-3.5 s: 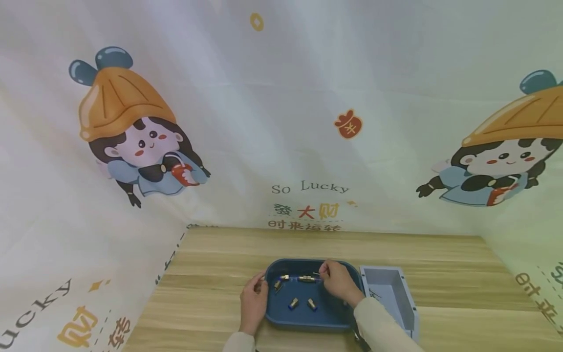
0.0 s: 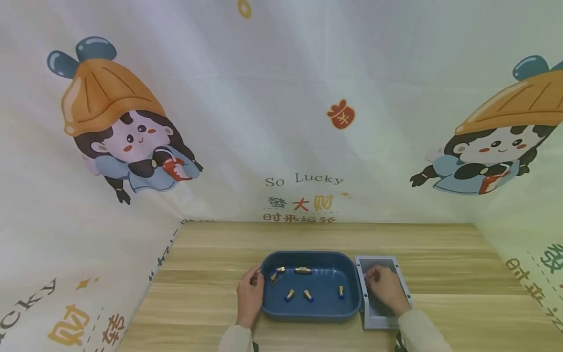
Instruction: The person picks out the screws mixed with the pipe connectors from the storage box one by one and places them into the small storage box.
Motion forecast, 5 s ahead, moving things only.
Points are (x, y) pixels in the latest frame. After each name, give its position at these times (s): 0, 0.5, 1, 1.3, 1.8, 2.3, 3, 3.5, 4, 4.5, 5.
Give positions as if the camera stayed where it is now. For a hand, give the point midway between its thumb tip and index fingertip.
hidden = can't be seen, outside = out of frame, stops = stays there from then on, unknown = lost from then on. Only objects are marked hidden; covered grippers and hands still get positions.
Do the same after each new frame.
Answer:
small dark screw: hidden hidden hidden hidden hidden (273, 284) (273, 284) (276, 284) (279, 283) (298, 275) (326, 273)
right hand: (356, 270) (347, 255) (316, 260) (302, 265) (286, 272) (274, 274) (270, 275) (271, 280) (276, 280) (295, 269) (318, 266)

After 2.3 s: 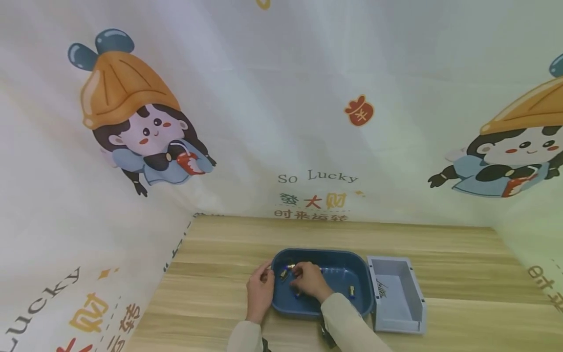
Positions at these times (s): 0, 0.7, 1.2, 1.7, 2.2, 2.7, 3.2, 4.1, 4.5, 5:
small dark screw: (283, 281) (283, 281) (286, 280) (289, 280) (309, 272) (338, 272) (373, 270) (382, 283) (381, 289) hidden
right hand: (285, 270) (280, 272) (281, 277) (286, 276) (306, 267) (329, 264) (361, 262) (372, 274) (370, 279) (371, 281)

